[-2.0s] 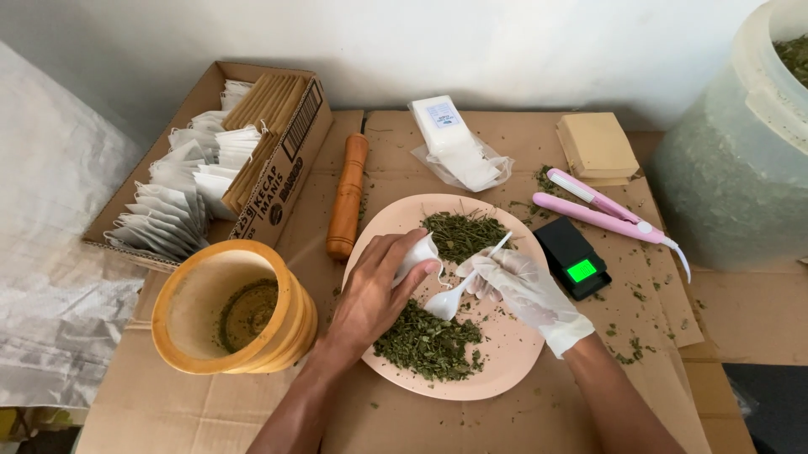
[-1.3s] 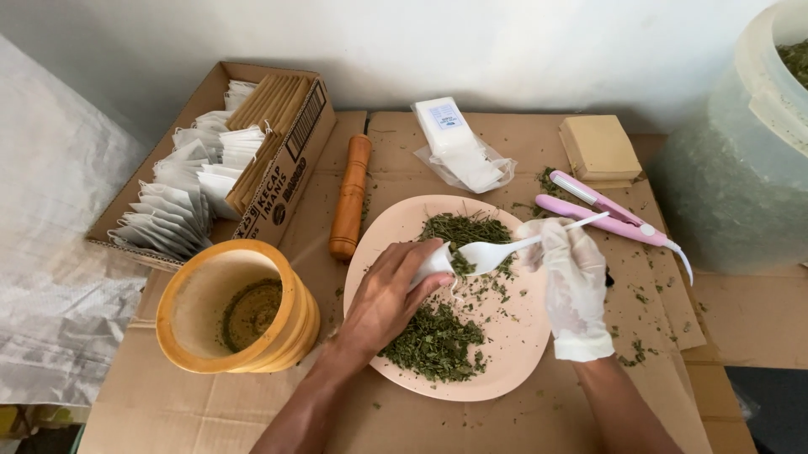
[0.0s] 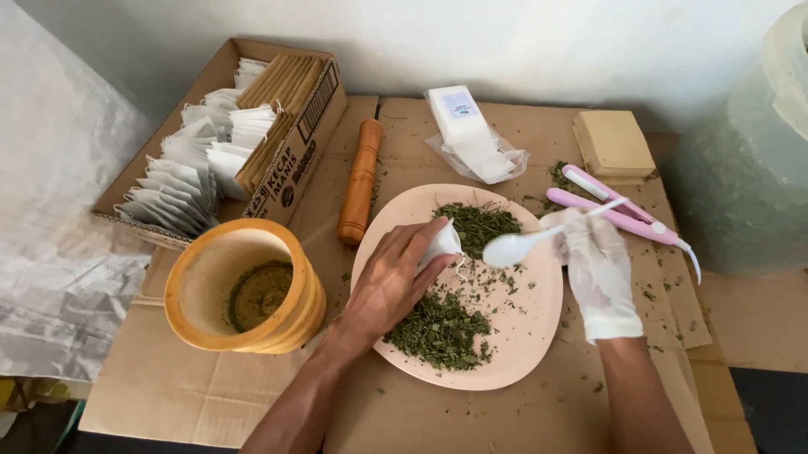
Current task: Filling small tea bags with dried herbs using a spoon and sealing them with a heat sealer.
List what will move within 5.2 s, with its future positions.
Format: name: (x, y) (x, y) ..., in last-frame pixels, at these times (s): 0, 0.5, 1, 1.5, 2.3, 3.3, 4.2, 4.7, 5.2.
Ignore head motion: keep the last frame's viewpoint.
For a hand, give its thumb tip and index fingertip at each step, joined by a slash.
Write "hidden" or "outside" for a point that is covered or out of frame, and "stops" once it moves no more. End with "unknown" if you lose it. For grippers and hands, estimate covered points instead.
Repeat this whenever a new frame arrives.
white plastic spoon: (537, 237) (490, 284) (511, 259) (524, 236) (517, 211) (465, 253) (543, 221) (521, 232) (514, 237)
white drawstring tea bag with herbs: (442, 243) (445, 247) (443, 242) (455, 255) (440, 241) (431, 234) (448, 244) (453, 253) (451, 250)
left hand: (452, 261)/(446, 220) (457, 265)/(451, 223) (454, 262)/(444, 218) (461, 275)/(462, 230) (451, 261)/(441, 219) (440, 250)/(432, 211) (454, 265)/(450, 222) (462, 273)/(458, 236) (459, 271)/(456, 230)
right hand: (574, 213)/(551, 219) (497, 255)/(494, 262) (533, 226)/(514, 241) (561, 216)/(532, 220) (541, 188)/(522, 194) (482, 239)/(472, 244) (576, 200)/(550, 209) (547, 218)/(540, 203) (536, 226)/(518, 222)

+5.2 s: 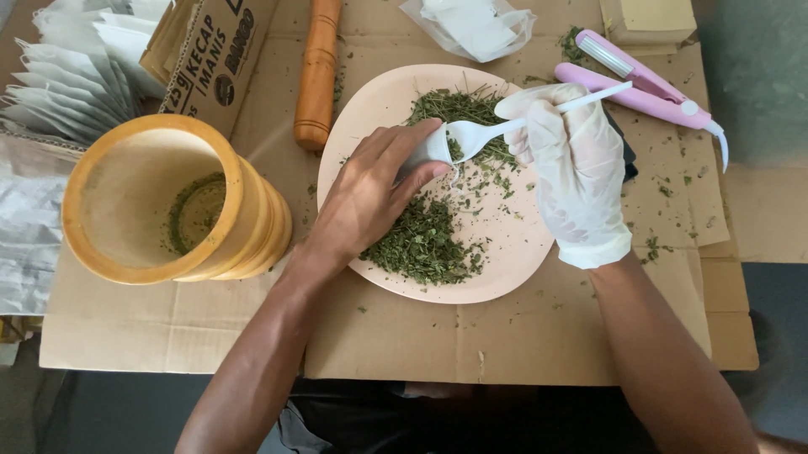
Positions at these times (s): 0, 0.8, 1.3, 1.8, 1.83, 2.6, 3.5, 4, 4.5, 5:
white plastic spoon: (511, 125) (511, 131) (502, 131) (493, 124) (493, 123) (490, 135) (493, 190) (488, 231) stops
white drawstring tea bag with herbs: (432, 149) (437, 157) (428, 147) (420, 140) (419, 139) (423, 150) (408, 143) (423, 155) (443, 154) (456, 153)
left hand: (442, 175)/(438, 123) (446, 181)/(444, 131) (443, 174)/(439, 117) (429, 151)/(421, 102) (427, 151)/(421, 102) (442, 179)/(433, 109) (421, 155)/(420, 98) (440, 167)/(432, 106) (429, 149)/(434, 124) (435, 156)/(433, 150)
right hand: (540, 109)/(516, 106) (537, 112)/(512, 110) (525, 114)/(498, 115) (532, 130)/(506, 118) (533, 130)/(507, 118) (518, 130)/(496, 126) (511, 205)/(499, 180) (513, 186)/(499, 152) (478, 166)/(456, 151) (482, 160)/(462, 139)

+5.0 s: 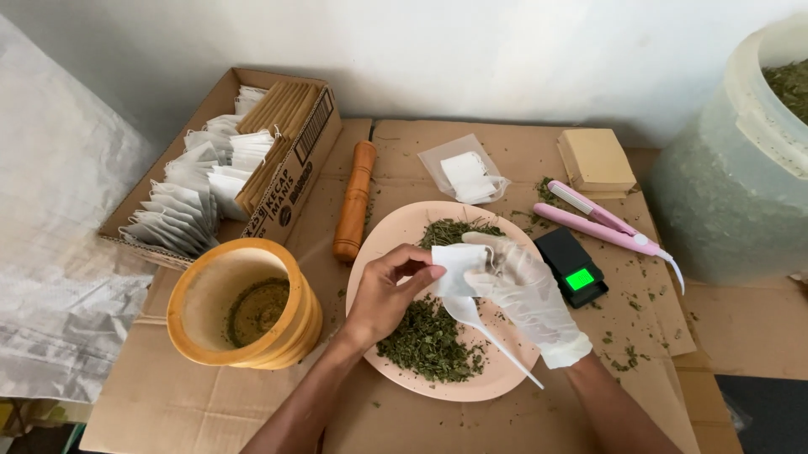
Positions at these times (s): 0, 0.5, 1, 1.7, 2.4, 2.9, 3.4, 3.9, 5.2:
white drawstring tea bag with herbs: (458, 269) (463, 266) (457, 260) (457, 263) (455, 259) (472, 291) (553, 245) (560, 245) (480, 216)
left hand: (441, 271)/(440, 266) (445, 275)/(447, 270) (439, 268)/(436, 267) (442, 272)/(437, 272) (439, 271)/(435, 273) (452, 291)/(451, 290) (493, 281)/(501, 277) (557, 247)/(559, 221) (479, 192)/(493, 175)
right hand: (478, 275)/(463, 258) (468, 276)/(454, 255) (470, 283)/(458, 257) (462, 286)/(451, 254) (461, 288)/(452, 249) (476, 287)/(478, 260) (586, 229)/(613, 206) (603, 223)/(615, 212) (475, 216)/(473, 193)

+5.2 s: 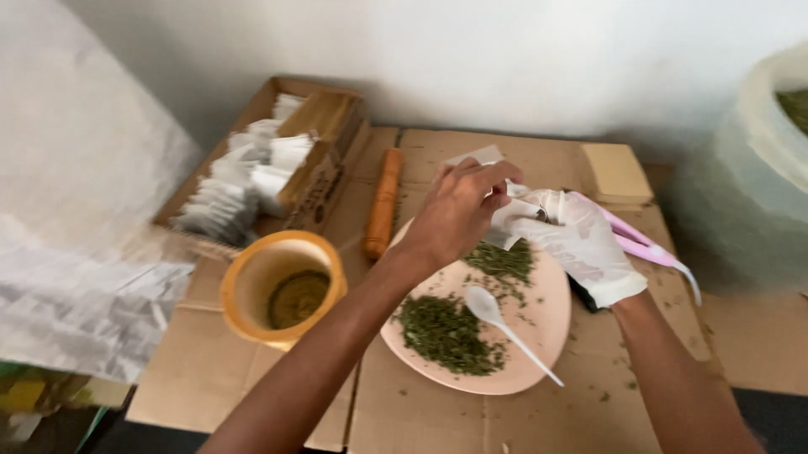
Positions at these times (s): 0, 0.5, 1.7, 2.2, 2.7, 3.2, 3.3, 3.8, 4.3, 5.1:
white drawstring tea bag with herbs: (508, 222) (278, 147) hidden (267, 206) stops
empty white drawstring tea bag: hidden hidden hidden hidden hidden hidden hidden hidden (557, 187) (560, 170)
left hand: (506, 200)/(520, 184) (246, 168)/(234, 122) (269, 220)/(239, 161) (265, 211)/(230, 145) (455, 226)/(453, 215) (504, 192)/(502, 189) (511, 188)/(509, 186) (514, 191)/(510, 189) (557, 210)/(532, 165) (474, 235)/(464, 220)
right hand: (503, 221)/(501, 200) (290, 153)/(294, 141) (283, 191)/(281, 190) (312, 171)/(314, 163) (475, 244)/(477, 233) (526, 211)/(526, 205) (515, 214)/(517, 205) (524, 202)/(528, 198) (588, 186)/(591, 174) (576, 181)/(587, 179)

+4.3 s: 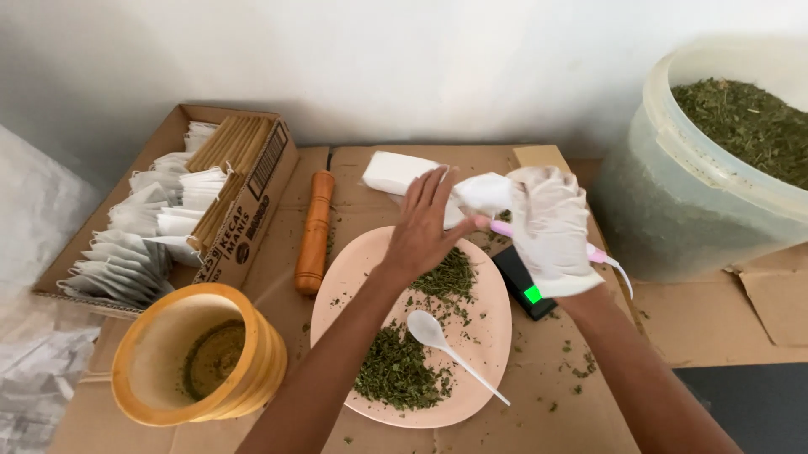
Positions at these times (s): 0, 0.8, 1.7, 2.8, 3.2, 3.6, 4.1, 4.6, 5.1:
empty white drawstring tea bag: (484, 193) (484, 176) (447, 223) (454, 197) (491, 165) (503, 165) (492, 188) (493, 165) (501, 186)
clear plastic pouch of loose tea bags: (454, 211) (454, 211) (454, 211) (429, 205) (461, 175) (476, 173) (465, 189) stops
left hand: (484, 219)/(456, 175) (402, 256)/(394, 240) (404, 261)/(392, 234) (388, 257)/(380, 237) (387, 255)/(379, 237) (387, 255)/(379, 237) (389, 255)/(380, 237) (386, 255)/(381, 239) (443, 176)/(433, 152)
right hand: (512, 190)/(514, 177) (501, 185)/(510, 183) (472, 231)/(474, 208) (444, 210)/(449, 194) (496, 163)/(503, 156) (484, 184)/(496, 175) (476, 194)/(482, 187) (502, 154)/(508, 156) (466, 194)/(474, 193)

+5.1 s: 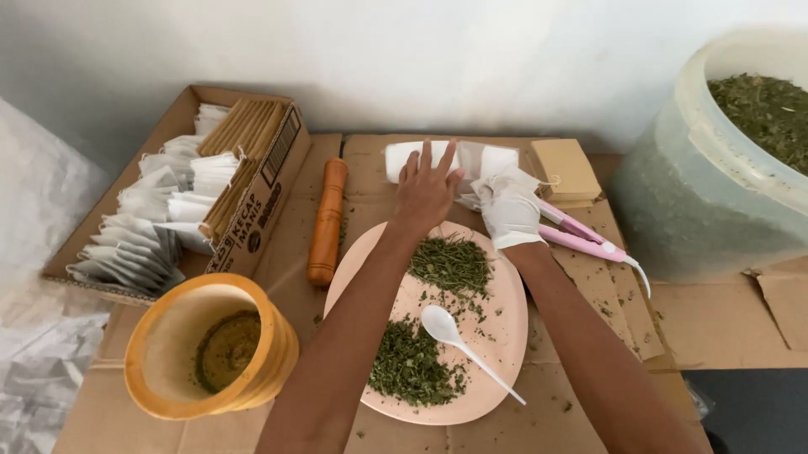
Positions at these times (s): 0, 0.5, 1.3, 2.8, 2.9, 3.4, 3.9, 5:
empty white drawstring tea bag: (518, 182) (498, 171) (454, 252) (427, 274) (421, 282) (420, 281) (436, 279) (451, 300)
wrapped stack of empty tea bags: (418, 160) (431, 149) (427, 164) stops
left hand: (463, 169)/(453, 144) (431, 184)/(451, 155) (425, 253)/(434, 251) (433, 283)/(432, 285) (431, 283)/(430, 287) (430, 288)/(430, 295) (442, 275)/(452, 267) (471, 312)/(464, 278)
right hand: (481, 188)/(489, 187) (497, 163)/(504, 145) (468, 252)/(477, 230) (450, 295)/(449, 271) (451, 299)/(443, 274) (451, 305)/(438, 296) (454, 287)/(441, 273) (444, 292)/(445, 274)

